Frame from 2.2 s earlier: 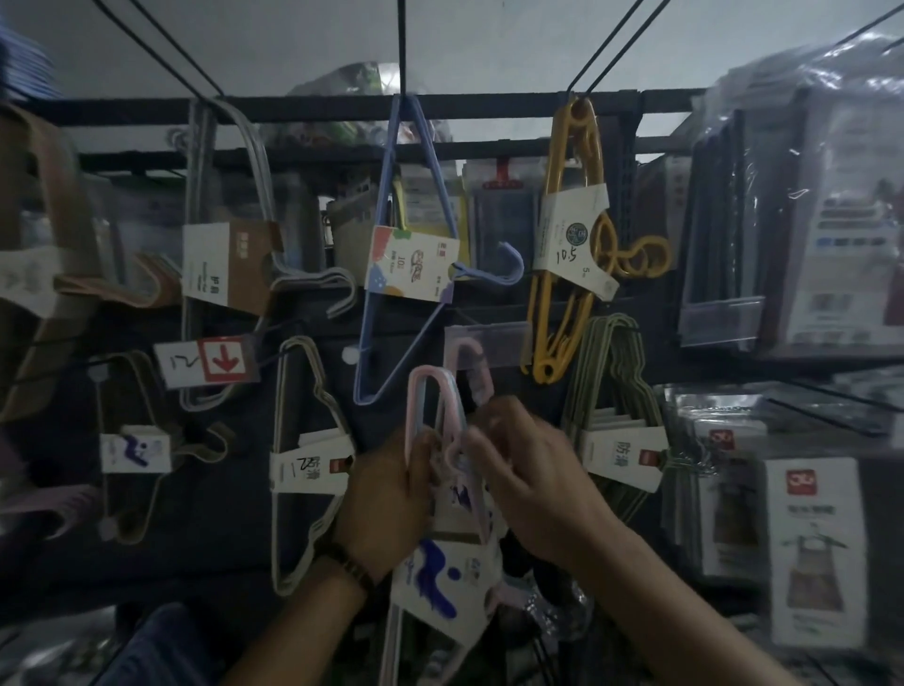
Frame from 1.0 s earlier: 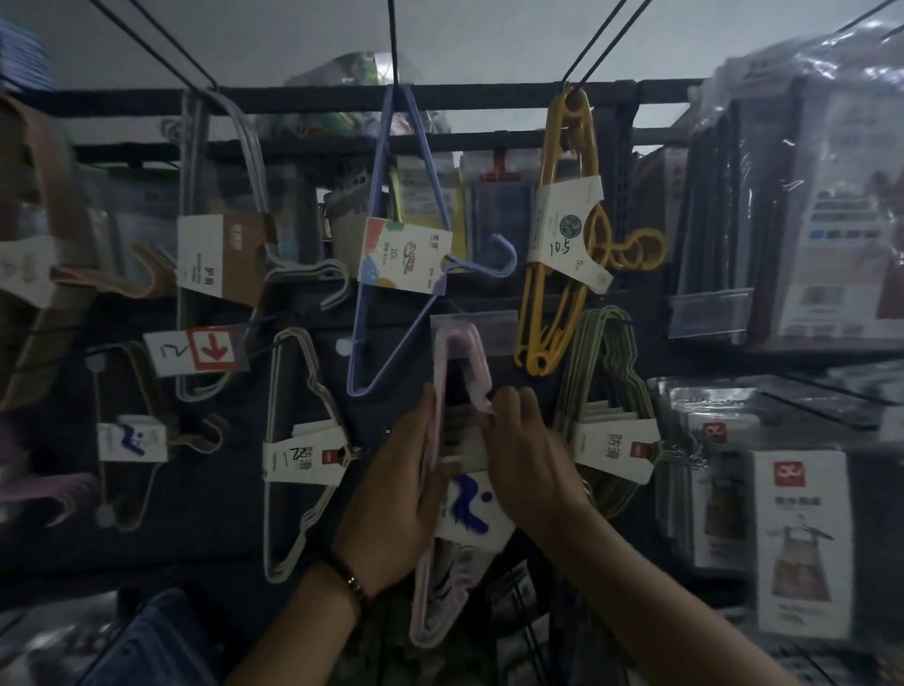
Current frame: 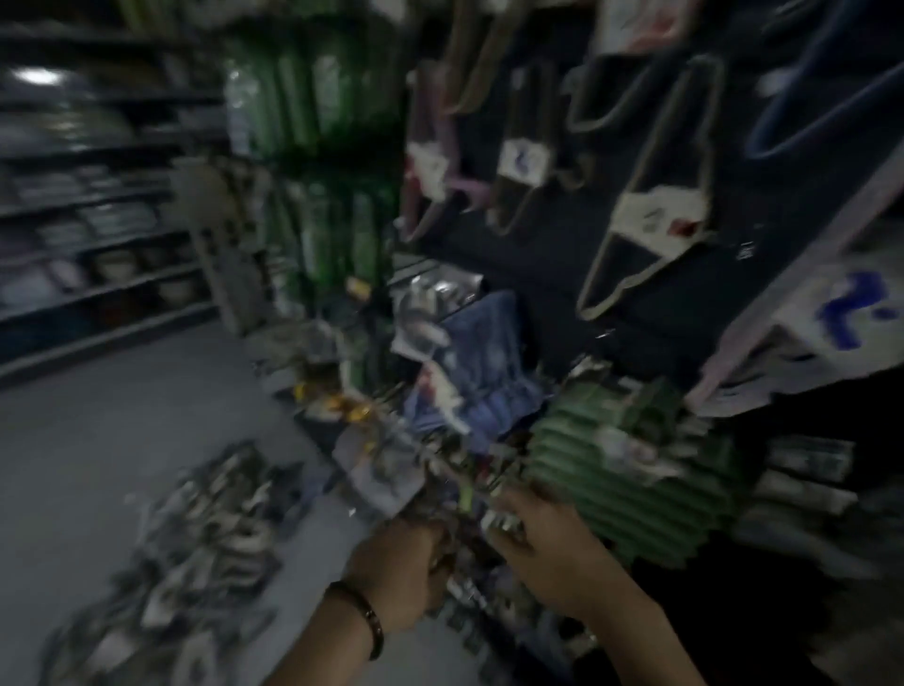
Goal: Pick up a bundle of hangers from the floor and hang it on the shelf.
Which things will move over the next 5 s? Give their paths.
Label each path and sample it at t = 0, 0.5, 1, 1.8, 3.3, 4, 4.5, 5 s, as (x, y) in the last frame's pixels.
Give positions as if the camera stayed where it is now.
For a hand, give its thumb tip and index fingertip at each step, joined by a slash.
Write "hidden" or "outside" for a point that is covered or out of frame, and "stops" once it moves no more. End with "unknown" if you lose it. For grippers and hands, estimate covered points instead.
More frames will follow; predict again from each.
cream hanger bundle with white label: hidden (199, 647) (199, 647) (199, 647) (174, 664) (180, 670) (147, 602) (120, 439)
left hand: (455, 560)/(443, 567) outside outside (130, 652)/(133, 652) (131, 663)/(162, 675) (170, 654)/(171, 667) (125, 583)/(135, 595) (76, 444)/(106, 456)
right hand: (485, 520)/(493, 513) outside (62, 614)/(88, 623) (198, 570)/(204, 569) (181, 669)/(182, 662) (191, 670)/(196, 667) (134, 596)/(135, 584) (102, 424)/(128, 429)

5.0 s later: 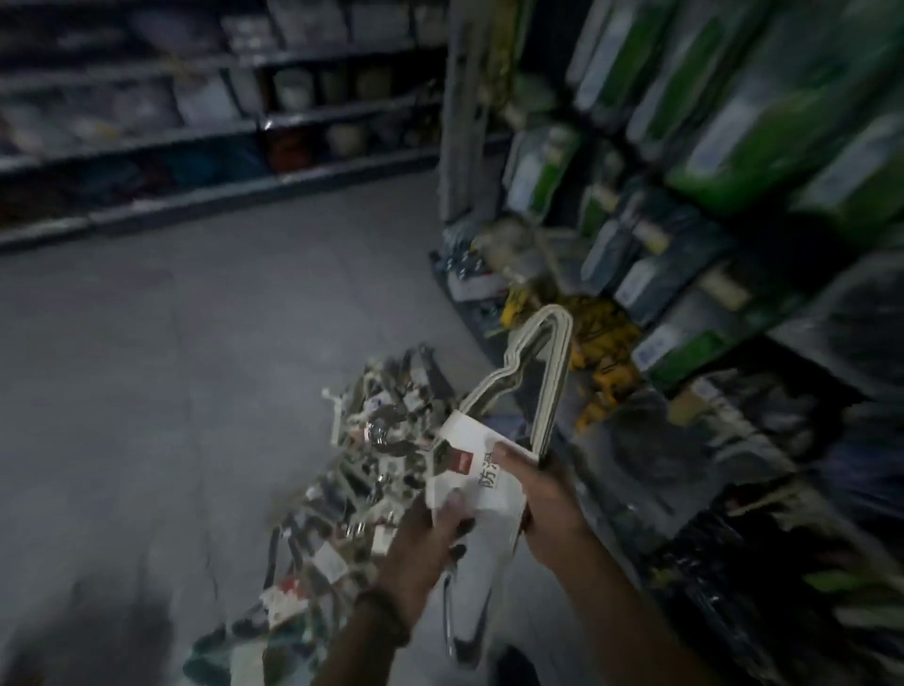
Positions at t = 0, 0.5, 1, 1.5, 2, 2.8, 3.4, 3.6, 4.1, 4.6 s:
cream hanger bundle with white label: (484, 467) outside outside hidden hidden hidden hidden hidden hidden hidden
left hand: (460, 490)/(469, 493) outside unknown
right hand: (484, 454)/(487, 447) outside outside unknown

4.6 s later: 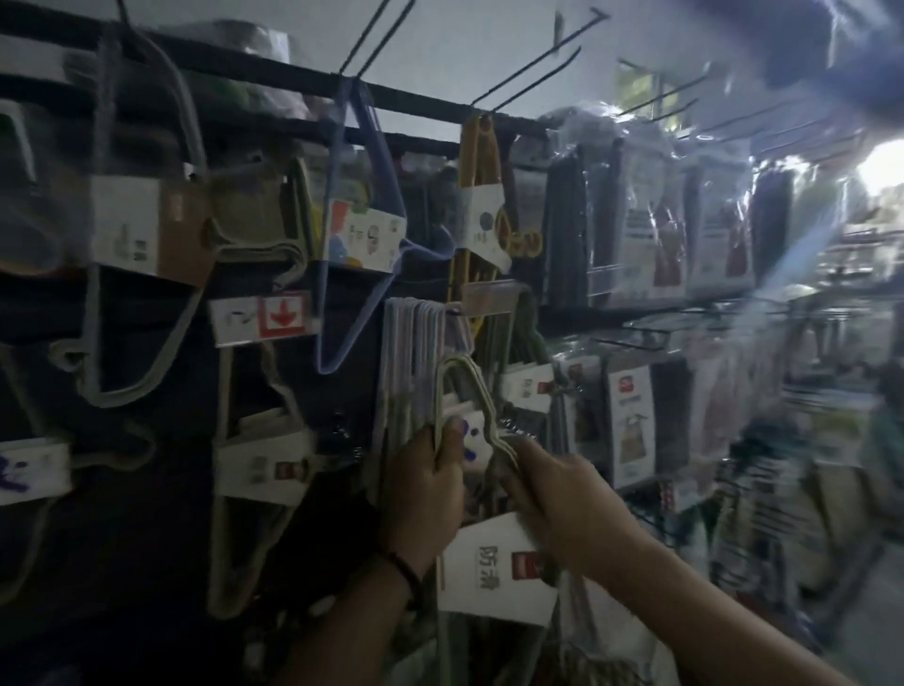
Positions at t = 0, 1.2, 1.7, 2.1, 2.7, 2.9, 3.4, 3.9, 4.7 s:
olive hanger bundle with metal hooks: (492, 559) (587, 391) (583, 395) (547, 393) (566, 379) (564, 389) hidden hidden hidden
left hand: (455, 419)/(467, 459) (592, 411)/(592, 355) (595, 410)/(587, 364) (564, 391)/(539, 351) (548, 410)/(546, 408) (540, 565)/(536, 560) unknown
right hand: (498, 468)/(504, 469) (603, 340)/(598, 344) (597, 347)/(592, 351) (552, 347)/(545, 338) (571, 405)/(569, 405) (554, 545)/(553, 549) unknown

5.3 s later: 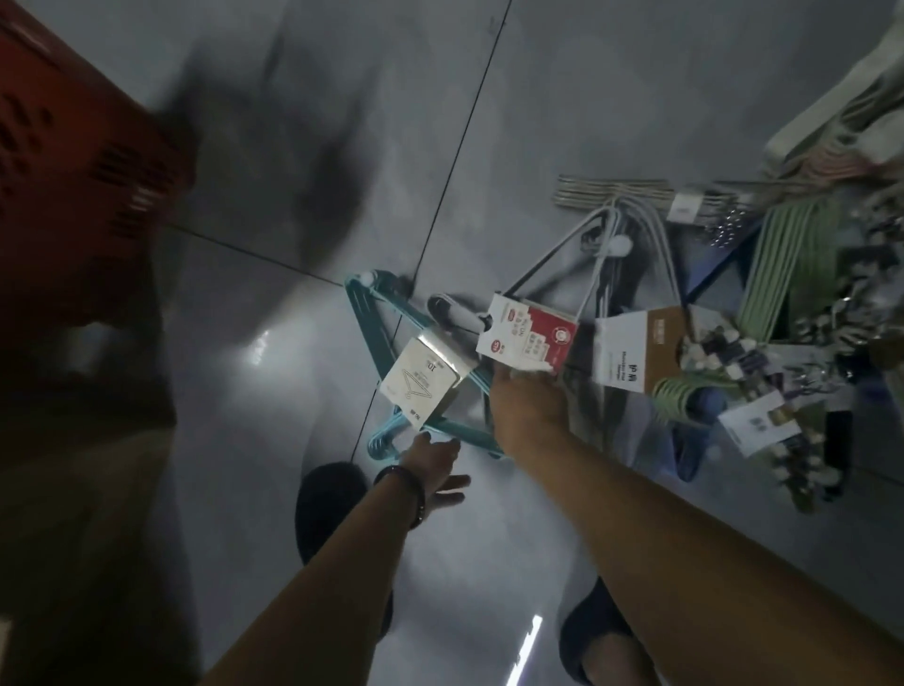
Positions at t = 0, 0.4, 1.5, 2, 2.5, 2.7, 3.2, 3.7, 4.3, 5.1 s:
teal hanger bundle: (427, 375) (463, 314) (520, 329) (609, 292) hidden hidden hidden hidden hidden hidden
pale gray hanger bundle with red-white label: (528, 334) (553, 333) (575, 287) (675, 180) hidden hidden hidden hidden hidden hidden
left hand: (458, 442)/(452, 434) (479, 412)/(449, 367) (494, 387)/(474, 379) (544, 423)/(521, 347) unknown
right hand: (511, 420)/(513, 382) (515, 399)/(534, 379) (522, 351)/(542, 338) (619, 362)/(608, 315) unknown

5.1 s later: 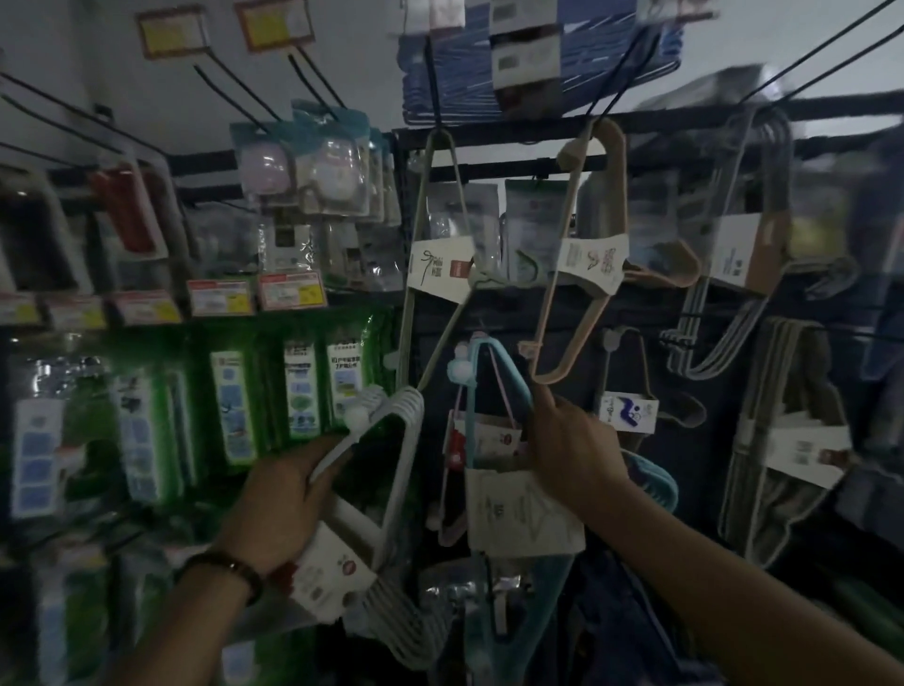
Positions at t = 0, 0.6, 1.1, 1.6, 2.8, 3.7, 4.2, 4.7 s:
teal hanger bundle: (520, 509) (497, 448) (497, 351) (497, 351) hidden hidden hidden hidden
pale gray hanger bundle with red-white label: (346, 552) (434, 524) (495, 482) (492, 475) hidden hidden hidden hidden
left hand: (340, 458)/(353, 431) (413, 435)/(425, 430) (464, 408)/(469, 401) (482, 432)/(446, 399) unknown
right hand: (533, 431)/(533, 399) (510, 383)/(511, 375) (504, 423)/(512, 354) (496, 412)/(506, 364) unknown

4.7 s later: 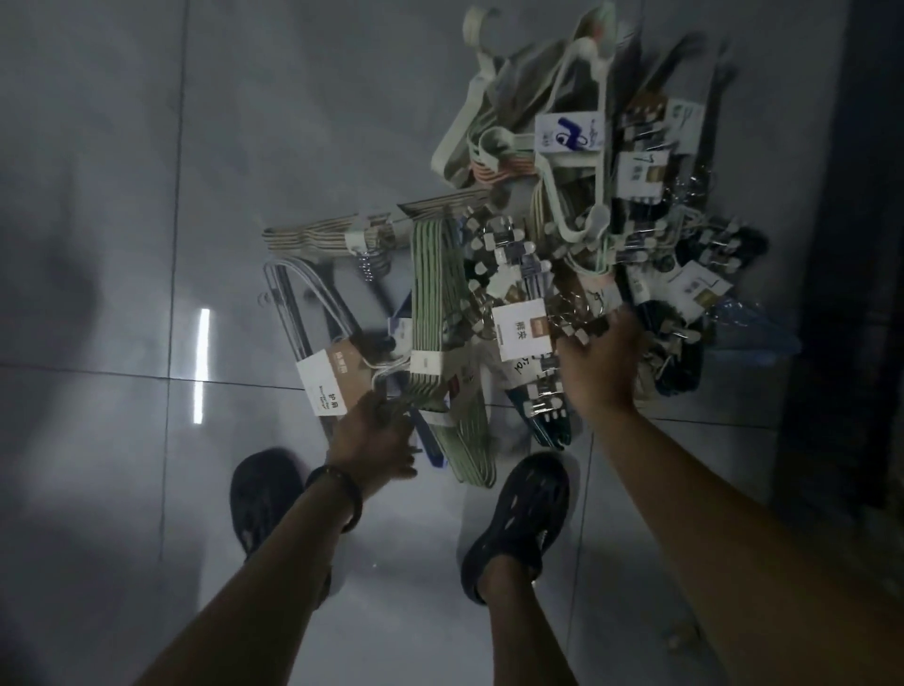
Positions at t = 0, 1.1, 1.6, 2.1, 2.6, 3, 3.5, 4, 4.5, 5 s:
clip hanger bundle: (525, 328) (581, 313) (581, 313) (581, 313) (581, 313) (581, 313) (581, 313) hidden hidden hidden
light green hanger bundle with label marked 9: (442, 361) (354, 437) (352, 441) (325, 422) (324, 418) (329, 406) (292, 475) hidden hidden hidden
gray hanger bundle with brown-white label: (333, 376) (333, 376) (333, 376) (333, 376) (339, 362) (334, 361) (282, 394) hidden hidden hidden
left hand: (406, 417)/(407, 406) (257, 471)/(278, 458) (343, 486)/(337, 449) (312, 411)/(322, 348) (318, 375)/(299, 392) (322, 378)/(314, 366) (253, 457)/(281, 413) unknown
right hand: (566, 341)/(606, 313) (342, 396)/(355, 412) (365, 446)/(379, 458) (332, 422)/(350, 421) (336, 405)/(358, 419) (328, 408)/(337, 401) (283, 462)/(304, 469) unknown

